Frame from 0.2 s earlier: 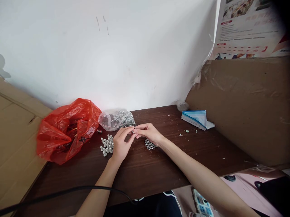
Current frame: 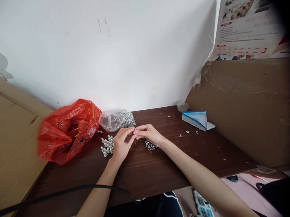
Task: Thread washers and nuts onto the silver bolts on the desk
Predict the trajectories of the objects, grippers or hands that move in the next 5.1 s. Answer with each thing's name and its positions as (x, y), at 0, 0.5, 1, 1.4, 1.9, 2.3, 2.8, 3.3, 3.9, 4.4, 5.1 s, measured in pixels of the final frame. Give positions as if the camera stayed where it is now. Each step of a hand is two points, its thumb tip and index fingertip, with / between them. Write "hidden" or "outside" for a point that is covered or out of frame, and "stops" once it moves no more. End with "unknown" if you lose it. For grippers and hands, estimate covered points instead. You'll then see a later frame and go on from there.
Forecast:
right hand: (134, 132)/(131, 130) (135, 131)/(131, 130) (134, 132)/(131, 130) (134, 134)/(130, 132) (136, 132)/(133, 131) (137, 134)/(135, 131) (136, 135)/(132, 132) (137, 135)/(133, 131) (138, 134)/(136, 134) stops

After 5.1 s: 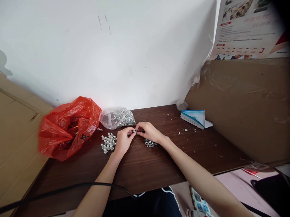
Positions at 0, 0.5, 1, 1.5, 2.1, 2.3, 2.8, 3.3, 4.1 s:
silver bolt: (105, 151) (105, 151) (105, 151) (105, 151) (105, 151) (105, 151) (105, 151) (105, 151) (130, 130)
left hand: (135, 133)/(136, 130) (133, 134)/(135, 127) (133, 134)/(135, 127) (133, 133)/(136, 128) (132, 134)/(135, 127) (130, 131)/(135, 126) (102, 152)/(101, 147) (106, 152)/(105, 152) (130, 133)/(132, 131)
right hand: (138, 133)/(136, 131) (136, 134)/(134, 132) (136, 134)/(133, 130) (135, 134)/(134, 131) (144, 139)/(143, 136) (143, 140)/(143, 137) (137, 133)/(135, 127) (135, 135)/(133, 130) (135, 133)/(133, 132)

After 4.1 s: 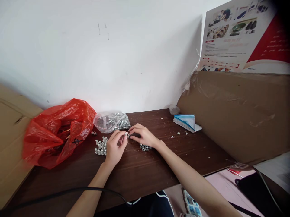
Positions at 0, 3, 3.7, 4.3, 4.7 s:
left hand: (126, 136)/(128, 134) (131, 137)/(133, 137) stops

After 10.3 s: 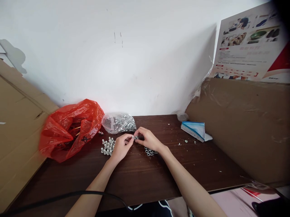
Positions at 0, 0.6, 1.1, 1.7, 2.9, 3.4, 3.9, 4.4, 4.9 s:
silver hex nut: hidden hidden hidden hidden hidden hidden (148, 146) (146, 140) (136, 137)
left hand: (134, 139)/(135, 138) (134, 139)/(135, 138) (133, 139)/(133, 135) (134, 138)/(131, 134) (135, 139)/(134, 135) stops
right hand: (137, 140)/(136, 137) (136, 138)/(135, 135) (133, 138)/(133, 137) (133, 138)/(133, 134) (150, 149)/(147, 148) (152, 149)/(147, 148) (151, 149)/(147, 147) (148, 142)/(145, 140) (137, 138)/(136, 136)

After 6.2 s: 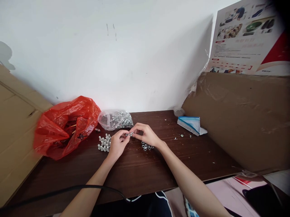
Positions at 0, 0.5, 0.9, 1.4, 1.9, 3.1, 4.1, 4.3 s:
right hand: (132, 135)/(130, 134) (133, 135)/(130, 133) (132, 134)/(130, 133) (131, 133)/(130, 134) (132, 134)/(131, 130) (131, 135)/(132, 134) (131, 133)/(137, 139) (131, 134)/(135, 136)

